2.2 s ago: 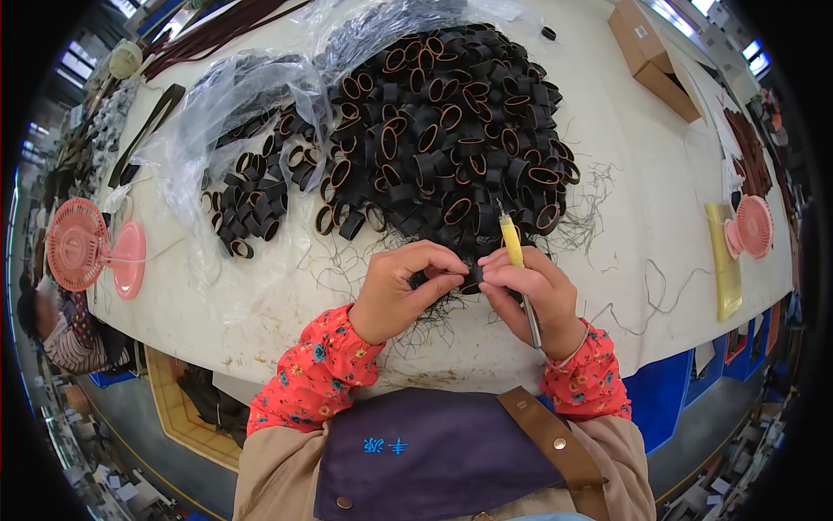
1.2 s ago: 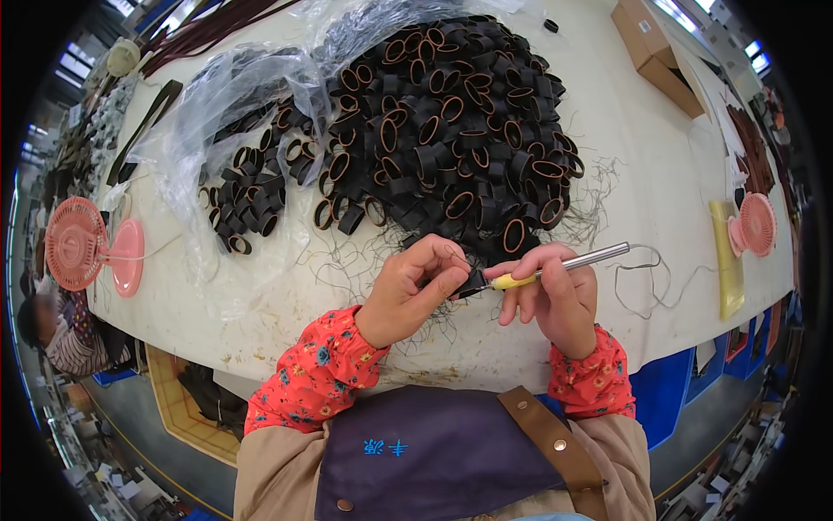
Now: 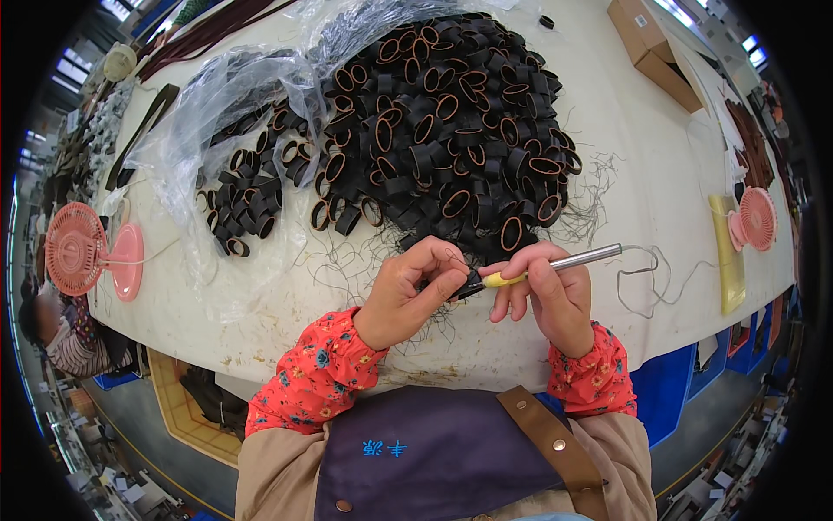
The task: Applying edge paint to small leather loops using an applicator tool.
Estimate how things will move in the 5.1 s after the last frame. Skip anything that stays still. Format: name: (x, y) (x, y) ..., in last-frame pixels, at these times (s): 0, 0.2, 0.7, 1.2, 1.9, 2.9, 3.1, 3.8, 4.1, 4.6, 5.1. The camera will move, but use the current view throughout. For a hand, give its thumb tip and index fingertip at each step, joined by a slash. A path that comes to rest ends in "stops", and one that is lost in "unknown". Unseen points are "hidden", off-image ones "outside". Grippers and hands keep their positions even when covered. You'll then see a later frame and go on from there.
metal pen tool with yellow grip: (547, 267) (547, 267) (526, 259) (520, 276) (555, 261) (550, 261) (512, 265) (518, 280) (515, 275) (544, 268) (540, 268)
right hand: (538, 263)/(503, 272) (538, 263)/(502, 273) (500, 274)/(501, 241) (486, 287)/(492, 262) (555, 255)/(522, 258) (541, 258)/(516, 258) (484, 287)/(489, 248) (484, 292)/(491, 271) (483, 292)/(494, 265) (537, 263)/(509, 267) (530, 266)/(503, 267)

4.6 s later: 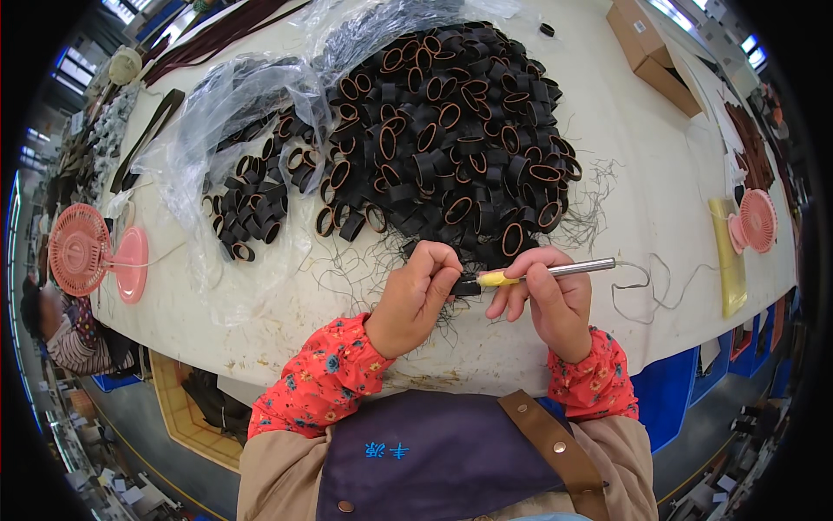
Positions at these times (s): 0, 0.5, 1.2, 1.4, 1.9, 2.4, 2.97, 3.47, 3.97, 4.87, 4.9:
metal pen tool with yellow grip: (544, 272) (540, 273) (539, 266) (504, 274) (519, 266) (519, 269) (545, 251) (547, 268) (521, 270) stops
small black leather loop: (466, 284) (465, 285) (464, 281) (463, 284) (477, 267) (477, 272) (466, 255) (461, 253) (484, 279) (477, 276) (477, 276)
left hand: (454, 270)/(451, 267) (454, 272)/(452, 268) (451, 267)/(449, 257) (450, 268)/(449, 252) (473, 294)/(465, 281) (472, 296)/(467, 290) (462, 284)/(457, 280) (454, 279)/(449, 275) (456, 303)/(464, 300) (473, 302)/(468, 290) (473, 302)/(467, 290)
right hand: (538, 267)/(510, 272) (531, 271)/(504, 272) (524, 272)/(507, 258) (489, 282)/(484, 262) (494, 278)/(500, 257) (498, 278)/(504, 259) (537, 254)/(531, 224) (542, 264)/(520, 257) (505, 271)/(500, 262) (496, 291)/(508, 272) (498, 290)/(510, 271)

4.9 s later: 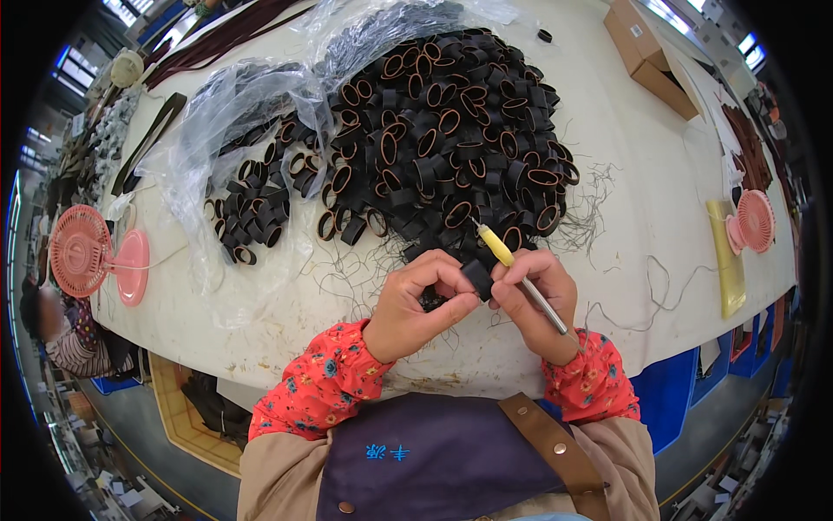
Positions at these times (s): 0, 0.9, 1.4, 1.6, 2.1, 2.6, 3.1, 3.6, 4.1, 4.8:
metal pen tool with yellow grip: (521, 277) (552, 277) (545, 278) (552, 273) (555, 271) (552, 265) (527, 273) (537, 295) (528, 289) (565, 265)
small black leather loop: (476, 279) (457, 259) (456, 257) (456, 246) hidden hidden hidden hidden hidden hidden
small black leather loop: hidden hidden hidden hidden hidden hidden (483, 271) (497, 293) (486, 293) (466, 286)
left hand: (472, 304)/(467, 293) (452, 279)/(445, 279) (452, 280)/(446, 277) (444, 271)/(445, 262) (444, 273)/(449, 238) (456, 276)/(446, 250) (452, 286)/(451, 269) (460, 300)/(480, 268) (466, 289)/(471, 276) (457, 281)/(457, 274)
right hand: (497, 292)/(508, 273) (550, 273)/(523, 265) (535, 274)/(512, 266) (542, 271)/(521, 260) (545, 266)/(527, 257) (532, 271)/(524, 252) (493, 286)/(503, 261) (505, 301)/(511, 293) (498, 296)/(502, 283) (561, 263)/(531, 242)

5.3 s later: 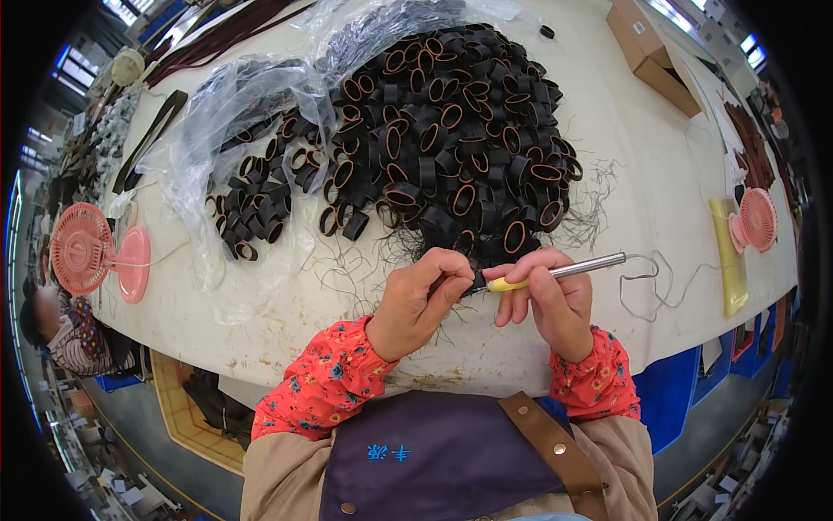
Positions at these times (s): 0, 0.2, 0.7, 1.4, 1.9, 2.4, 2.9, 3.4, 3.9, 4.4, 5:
metal pen tool with yellow grip: (553, 274) (551, 274) (557, 275) (524, 284) (517, 282) (543, 276) (541, 276) (541, 276) (519, 270) (520, 269) (526, 262)
small black leather loop: (474, 283) (474, 283) (471, 284) (484, 277) (471, 279) (465, 282) (465, 283) (465, 283) (476, 277) (478, 269) (484, 269)
left hand: (464, 280)/(465, 274) (464, 280)/(466, 274) (461, 279)/(459, 269) (462, 275)/(472, 249) (457, 269)/(457, 264) (453, 268)/(451, 262) (454, 270)/(453, 263) (454, 270)/(451, 261) (450, 259)/(447, 239) (470, 292)/(467, 282) (469, 286)/(467, 281)
right hand: (538, 271)/(510, 274) (535, 274)/(507, 274) (539, 275)/(514, 272) (491, 289)/(503, 264) (485, 292)/(493, 266) (532, 274)/(505, 270) (529, 278)/(502, 270) (530, 276)/(502, 272) (494, 281)/(491, 262) (499, 276)/(502, 259) (511, 268)/(507, 249)

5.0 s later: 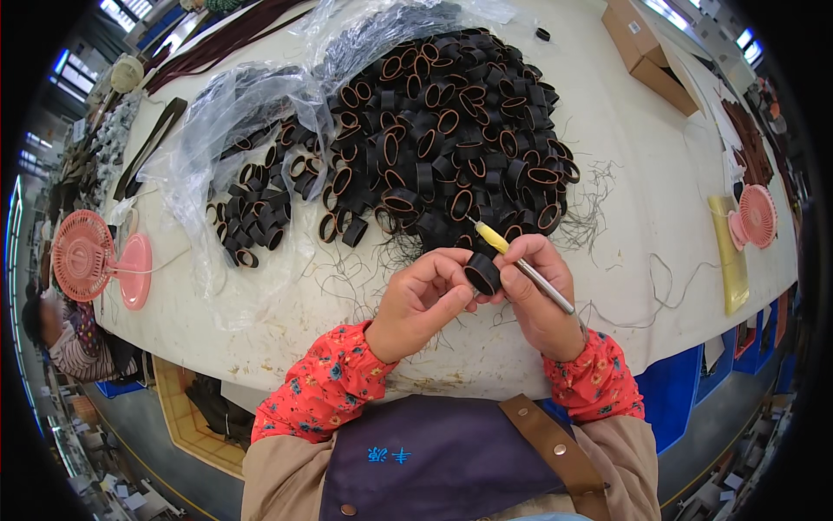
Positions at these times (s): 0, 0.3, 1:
metal pen tool with yellow grip: (523, 266) (556, 263) (550, 276)
small black leather loop: (482, 274) (460, 258) (463, 262)
left hand: (467, 291)/(465, 286) (453, 278)/(448, 274) (454, 279)/(450, 275)
right hand: (508, 271)/(504, 254) (549, 260)/(528, 244) (539, 270)/(517, 265)

